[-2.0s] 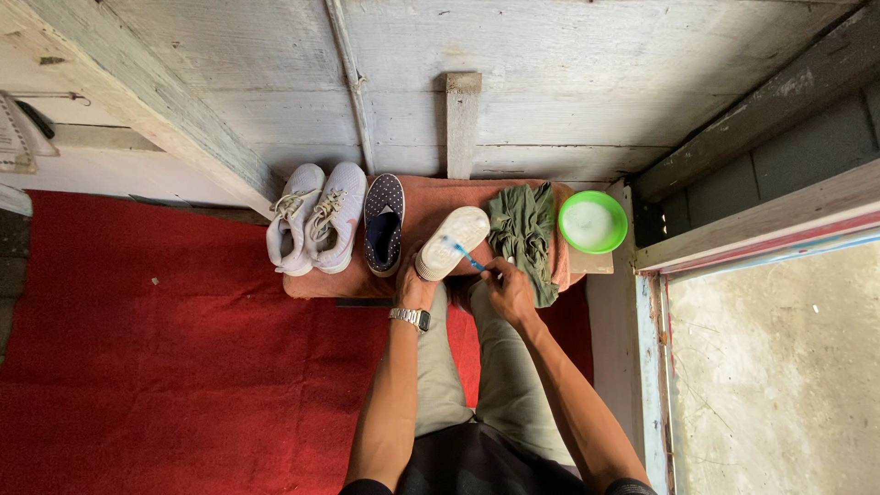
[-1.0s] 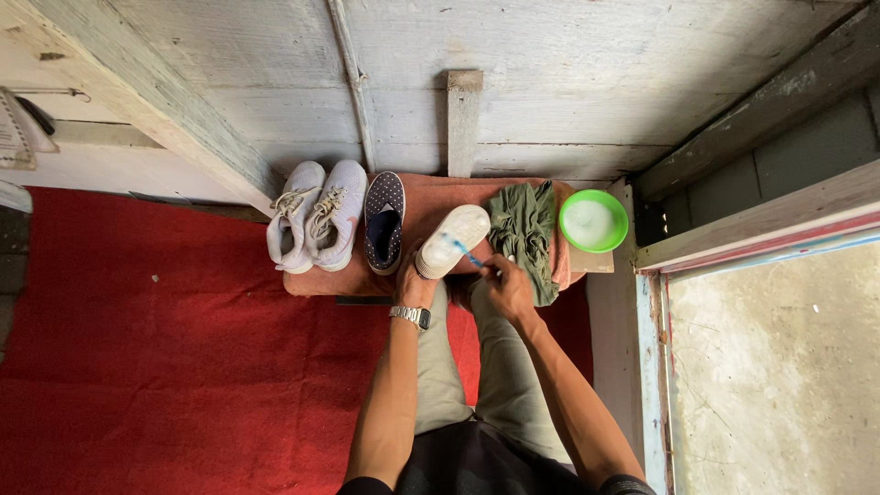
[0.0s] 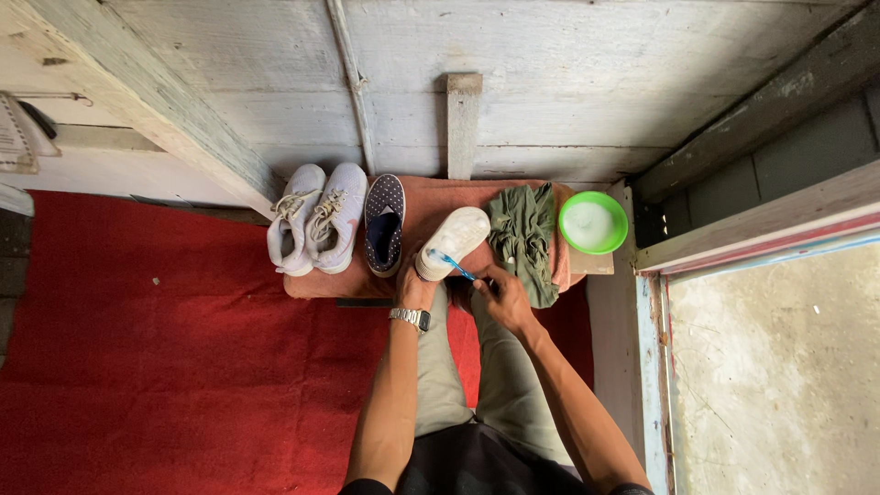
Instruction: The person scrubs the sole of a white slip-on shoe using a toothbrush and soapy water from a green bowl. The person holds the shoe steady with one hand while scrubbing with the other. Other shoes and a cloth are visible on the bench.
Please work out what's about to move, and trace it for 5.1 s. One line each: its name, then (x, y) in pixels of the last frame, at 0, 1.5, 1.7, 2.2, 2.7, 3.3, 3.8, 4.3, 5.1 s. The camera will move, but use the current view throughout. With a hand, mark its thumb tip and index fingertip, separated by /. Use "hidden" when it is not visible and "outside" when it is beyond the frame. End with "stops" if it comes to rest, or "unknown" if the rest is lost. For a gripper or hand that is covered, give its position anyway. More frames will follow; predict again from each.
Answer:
blue toothbrush: (462, 271) (475, 256) (467, 260) (478, 248) (477, 248) (499, 247) (497, 254) (474, 255) (493, 254)
right hand: (476, 279)/(476, 279) (482, 271)/(484, 267) (483, 270)/(484, 268) (489, 263)/(490, 261) (494, 265)/(492, 262) (508, 262)/(507, 260) (503, 267)/(505, 267) (484, 266)/(489, 265) (497, 267)/(501, 265)

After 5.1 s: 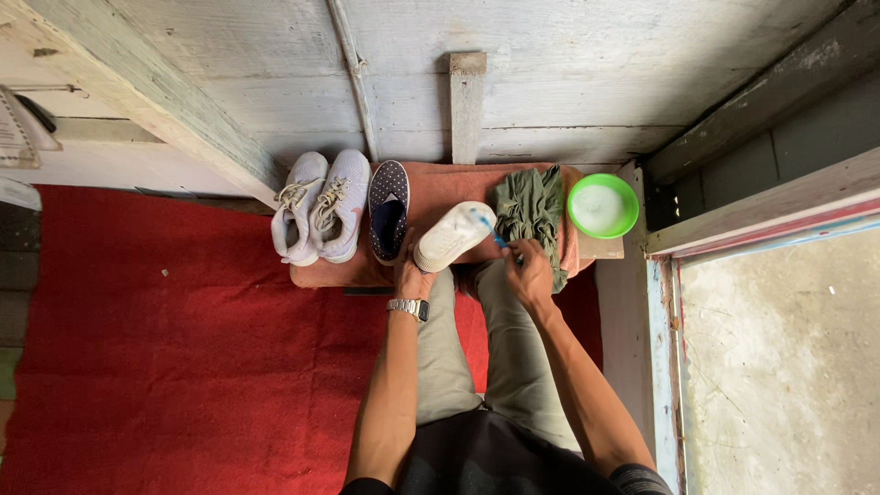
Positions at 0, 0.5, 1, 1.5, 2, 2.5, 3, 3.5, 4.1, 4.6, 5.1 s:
blue toothbrush: (498, 238) (484, 244) (498, 243) (488, 234) (500, 227) (486, 232) (499, 236) (483, 243) (485, 237) (475, 243) (492, 233)

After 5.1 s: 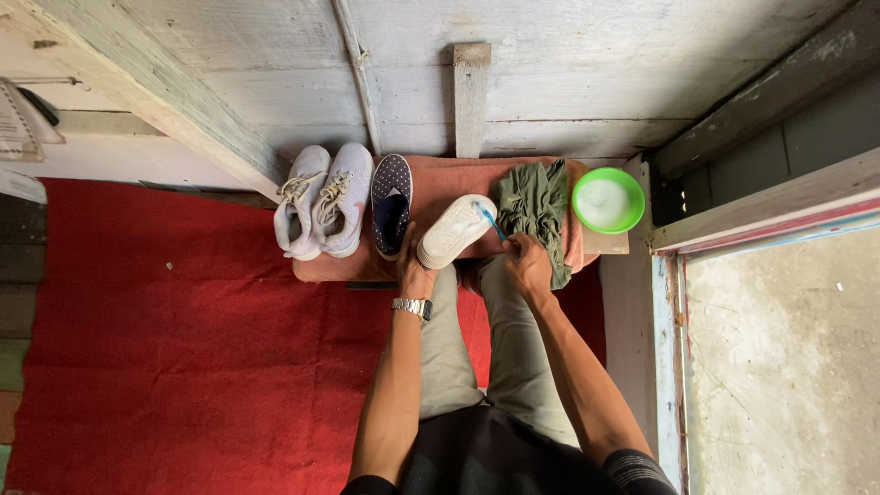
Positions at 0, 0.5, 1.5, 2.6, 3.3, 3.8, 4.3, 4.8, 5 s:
white-soled slip-on shoe: (457, 231) (457, 231) (455, 229) (453, 226) (452, 203) (444, 208) (445, 231) stops
left hand: (412, 240)/(409, 223) (414, 242)/(412, 225) (417, 238)/(421, 227) (400, 230)/(414, 232) (396, 223)/(408, 214) (391, 225)/(403, 215) (397, 234)/(406, 225) (400, 236)/(415, 228) (404, 242)/(420, 236)

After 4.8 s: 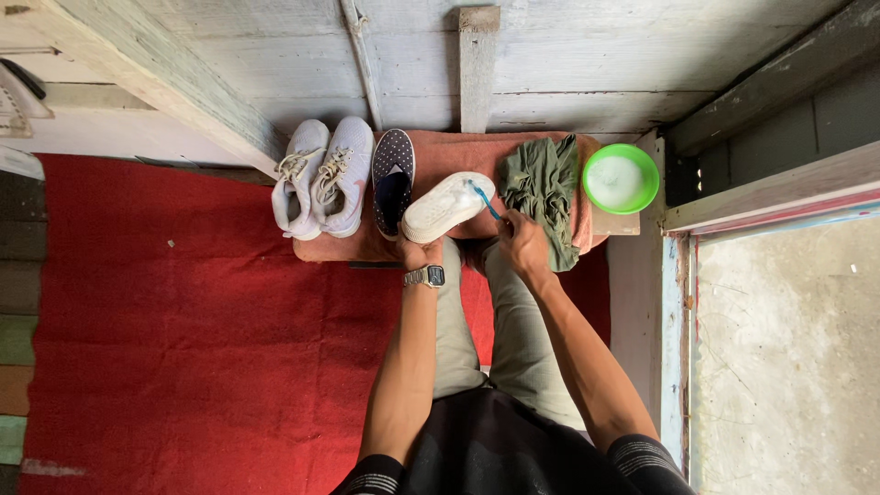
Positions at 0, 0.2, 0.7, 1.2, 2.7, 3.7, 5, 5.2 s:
blue toothbrush: (491, 208) (505, 204) (490, 209) (481, 215) (474, 221) (463, 233) (473, 219) (487, 211)
left hand: (399, 213)/(414, 204) (403, 219)/(419, 212) (411, 218)/(429, 216) (413, 222)/(426, 217) stops
right hand: (502, 223)/(502, 222) (514, 217)/(514, 218) (503, 225)/(505, 223) (496, 232)/(495, 230) (486, 240)/(490, 240) (485, 247)/(484, 243) (488, 233)/(492, 231) (499, 224)/(501, 225)

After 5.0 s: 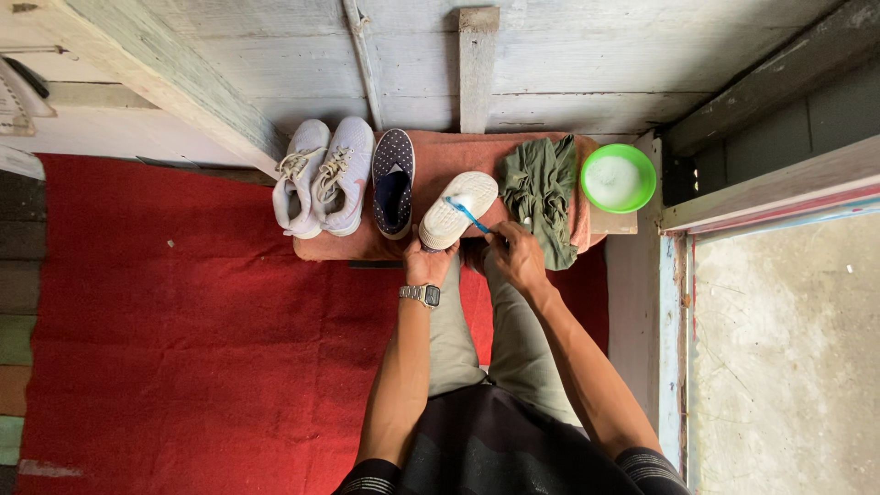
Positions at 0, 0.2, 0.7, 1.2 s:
blue toothbrush: (473, 220) (487, 212) (496, 200) (485, 214)
right hand: (488, 234)/(492, 232) (499, 225)/(501, 226) (509, 213)/(510, 212) (502, 224)/(503, 221)

